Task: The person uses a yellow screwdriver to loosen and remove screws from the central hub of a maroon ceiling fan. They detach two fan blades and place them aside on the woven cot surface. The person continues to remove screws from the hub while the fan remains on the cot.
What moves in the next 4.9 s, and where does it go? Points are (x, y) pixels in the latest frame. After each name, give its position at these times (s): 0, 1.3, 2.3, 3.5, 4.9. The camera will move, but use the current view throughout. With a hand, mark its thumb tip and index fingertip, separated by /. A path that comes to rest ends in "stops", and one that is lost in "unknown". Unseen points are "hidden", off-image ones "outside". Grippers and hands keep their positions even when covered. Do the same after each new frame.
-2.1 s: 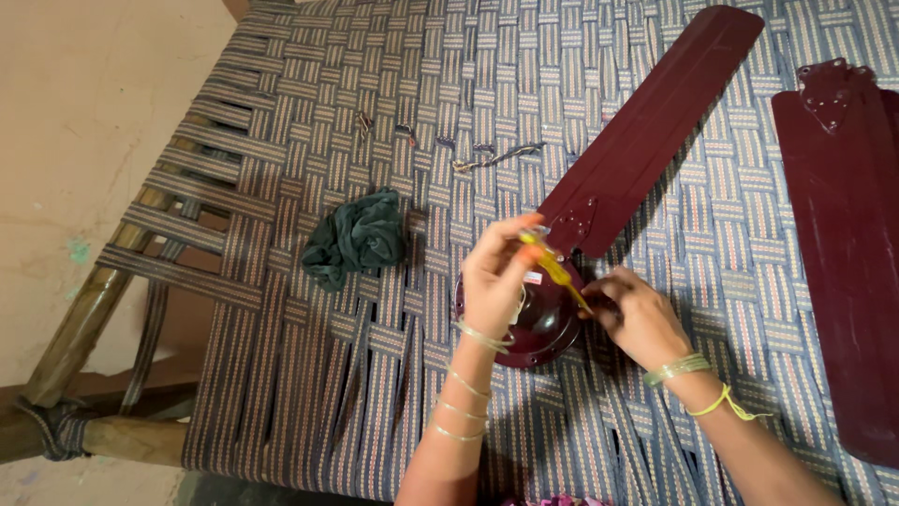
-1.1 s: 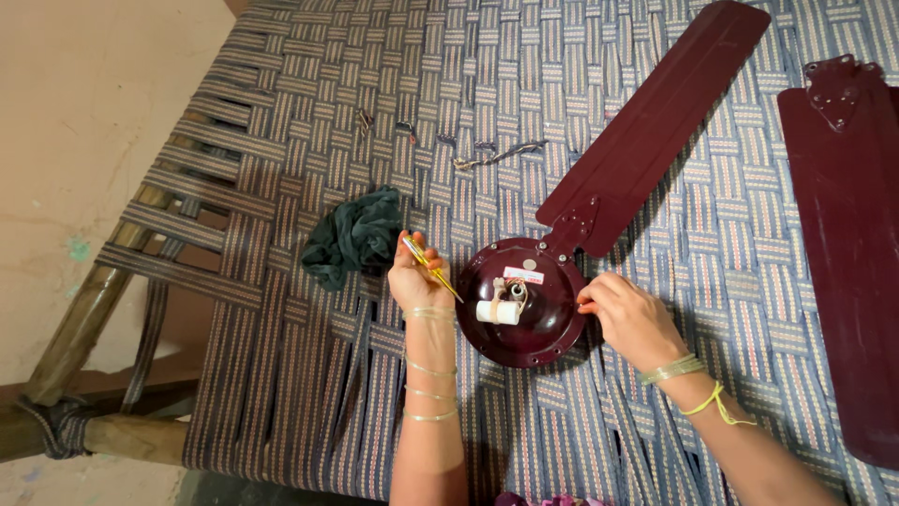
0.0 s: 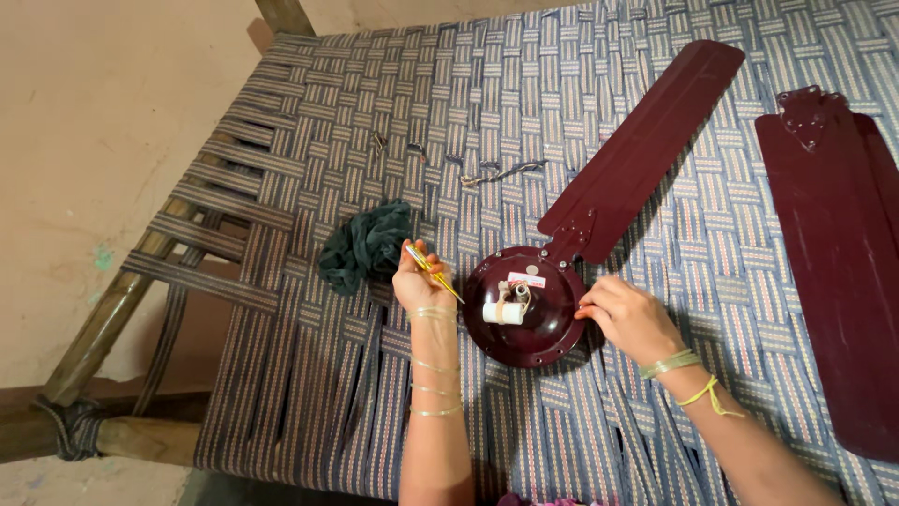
yellow screwdriver: (431, 270) (432, 274) (431, 271) (410, 272) (554, 214)
small silver screw: (579, 311) (580, 310) (574, 298) outside hidden
left hand: (405, 251)/(406, 241) (403, 252)/(404, 243) (405, 251)/(406, 241) (386, 251)/(390, 243) (555, 202)/(558, 179)
right hand: (585, 309)/(587, 304) (589, 314)/(591, 304) (590, 307)/(582, 295) outside (625, 227)/(621, 206)

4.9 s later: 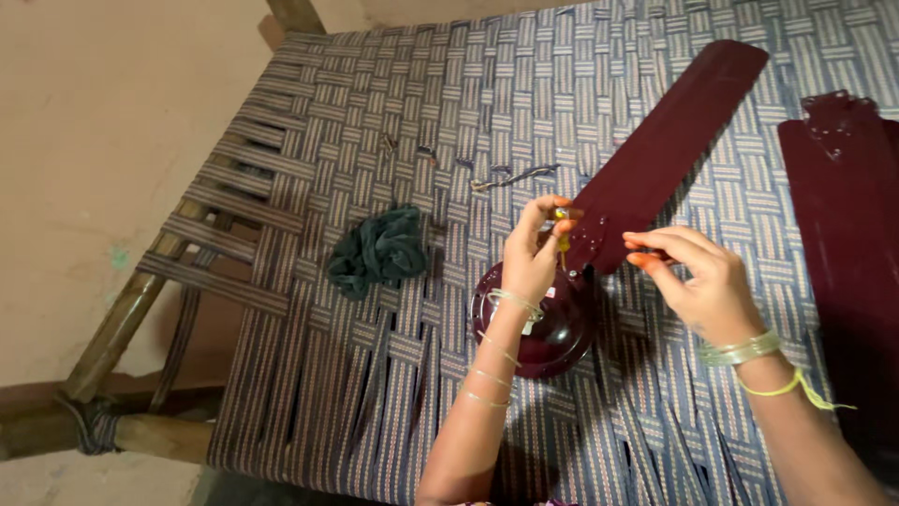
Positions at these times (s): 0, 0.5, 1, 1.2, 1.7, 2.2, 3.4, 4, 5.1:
yellow screwdriver: (562, 239) (567, 243) (565, 244) (566, 247) (579, 247) (589, 242) (580, 246) (583, 248) (577, 253)
left hand: (563, 226)/(566, 203) (559, 236)/(569, 213) (554, 242)/(569, 220) (554, 243)/(571, 219) (574, 252)/(574, 228) (580, 257)/(575, 221) (589, 266)/(572, 251) (576, 263)/(582, 239) (586, 268)/(585, 244)
right hand: (637, 257)/(632, 235) (604, 277)/(599, 257) (625, 269)/(620, 248) (625, 269)/(619, 250) (597, 264)/(595, 237) (586, 243)/(587, 229) (590, 242)/(578, 232) (599, 239)/(580, 229) (590, 245)/(579, 237)

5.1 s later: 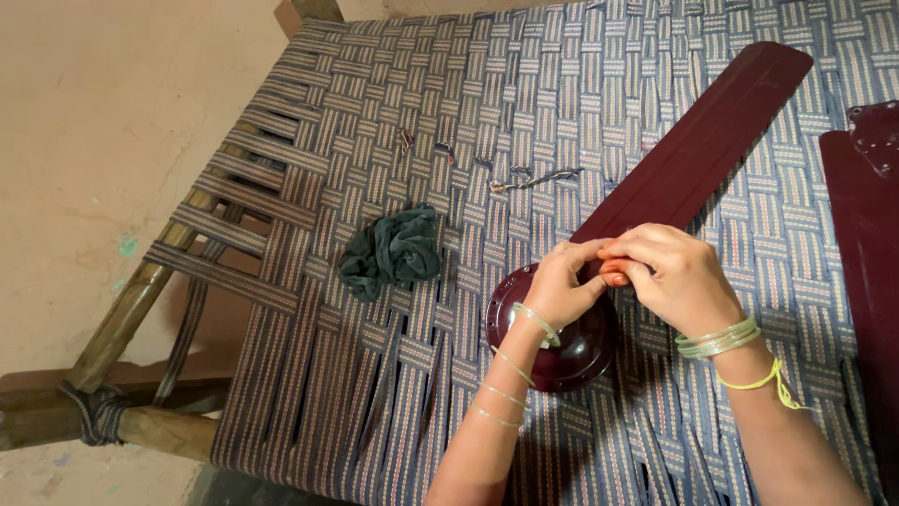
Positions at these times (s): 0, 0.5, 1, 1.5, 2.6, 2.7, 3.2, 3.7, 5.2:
yellow screwdriver: (607, 264) (609, 265) (607, 265) (609, 265) (613, 267) (610, 267) (609, 269) (603, 266) (428, 267)
left hand: (613, 280)/(614, 255) (618, 277)/(613, 254) (614, 278)/(608, 263) (618, 278)/(617, 261) (617, 279)/(612, 242) (612, 277)/(617, 250) (621, 283)/(608, 257) (610, 279)/(595, 260) (400, 251)/(418, 240)
right hand: (623, 257)/(612, 248) (620, 258)/(614, 251) (616, 262)/(616, 251) (624, 263)/(614, 256) (631, 259)/(618, 251) (635, 260)/(615, 252) (636, 260)/(617, 252) (626, 262)/(607, 247) (609, 290)/(610, 277)

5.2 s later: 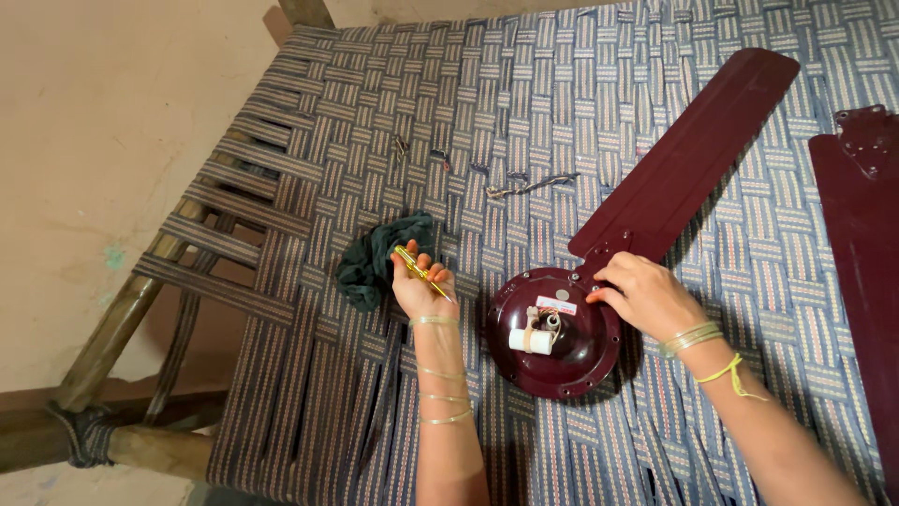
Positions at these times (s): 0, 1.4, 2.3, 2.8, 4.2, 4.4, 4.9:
yellow screwdriver: (420, 271) (445, 247) (487, 289) (560, 317) (645, 261) (653, 265) (667, 271)
round maroon fan hub: (553, 332) (553, 332) (556, 337) (644, 367) stops
maroon fan blade: (688, 157) (688, 157) (715, 167) (757, 163) (750, 162) stops
small silver screw: (594, 288) (786, 255) outside hidden hidden hidden hidden
left hand: (392, 255)/(410, 244) (467, 238)/(462, 256) (501, 298)/(487, 310) (568, 331)/(549, 340) (649, 264)/(661, 262) (655, 273)/(668, 269) (656, 289)/(664, 274)
right hand: (600, 292)/(601, 279) (796, 266)/(792, 251) outside (696, 293)/(696, 282) (724, 292)/(730, 271) (726, 290)/(732, 270) (679, 274)/(682, 254)

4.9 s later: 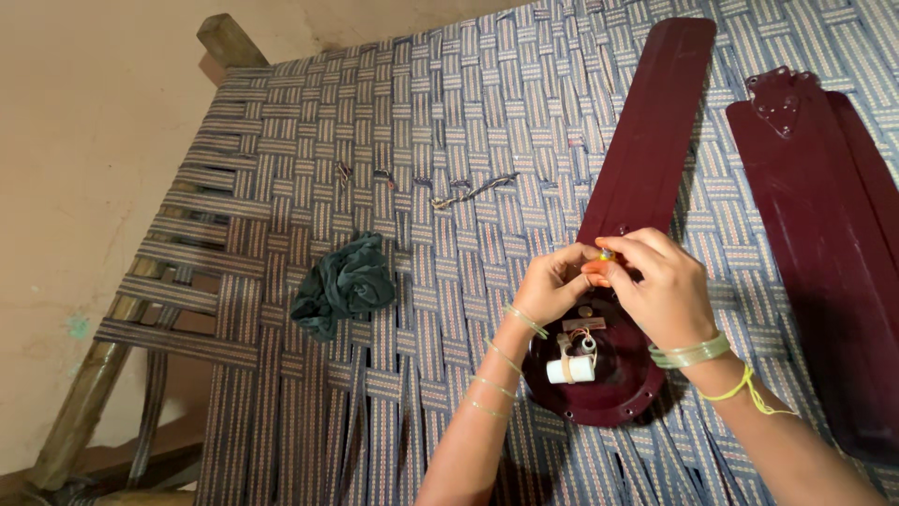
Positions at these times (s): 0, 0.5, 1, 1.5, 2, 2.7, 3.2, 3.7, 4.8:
left hand: (600, 277)/(606, 261) (603, 278)/(613, 256) (602, 270)/(610, 258) (601, 272)/(603, 255) (595, 287)/(599, 282) (598, 282)/(608, 267) (599, 287)/(588, 273) (596, 280)/(605, 268) (598, 278)/(585, 261)
right hand: (607, 261)/(607, 243) (621, 248)/(606, 241) (636, 252)/(616, 244) (624, 211)/(579, 236) (567, 266)/(559, 262) (615, 259)/(602, 248) (602, 268)/(592, 250) (608, 264)/(596, 255) (603, 270)/(602, 254)

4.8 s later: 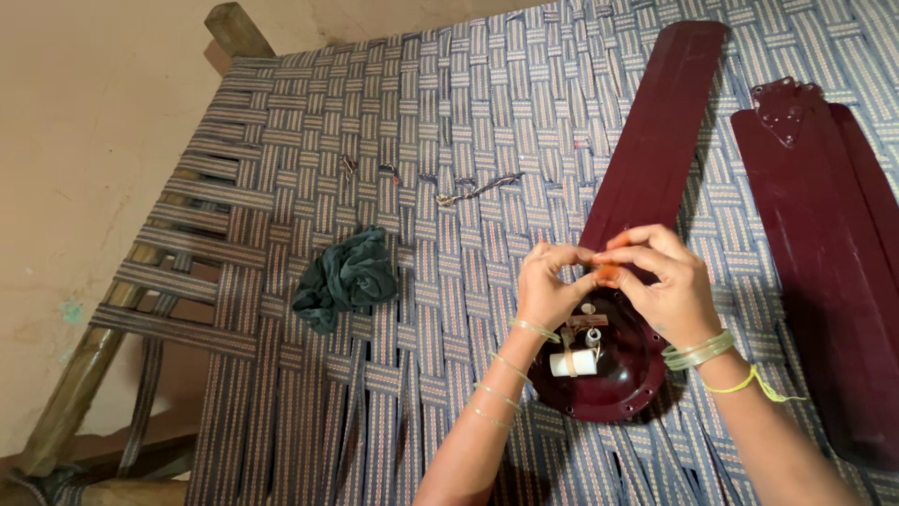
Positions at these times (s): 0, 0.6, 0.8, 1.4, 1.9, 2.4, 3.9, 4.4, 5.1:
yellow screwdriver: (598, 268) (602, 268) (604, 264) (606, 264) (536, 241) (500, 271) (488, 263) (485, 262) (494, 264)
left hand: (601, 277)/(588, 260) (603, 282)/(590, 258) (605, 277)/(604, 254) (600, 276)/(602, 256) (535, 229)/(539, 225) (491, 259)/(511, 259) (478, 251)/(496, 247) (475, 250)/(492, 245) (482, 251)/(500, 247)
right hand: (608, 268)/(607, 252) (609, 266)/(603, 253) (617, 257)/(613, 248) (612, 264)/(614, 254) (606, 280)/(607, 275) (612, 290)/(597, 285) (619, 284)/(603, 283) (608, 292)/(607, 287) (617, 285)/(597, 283)

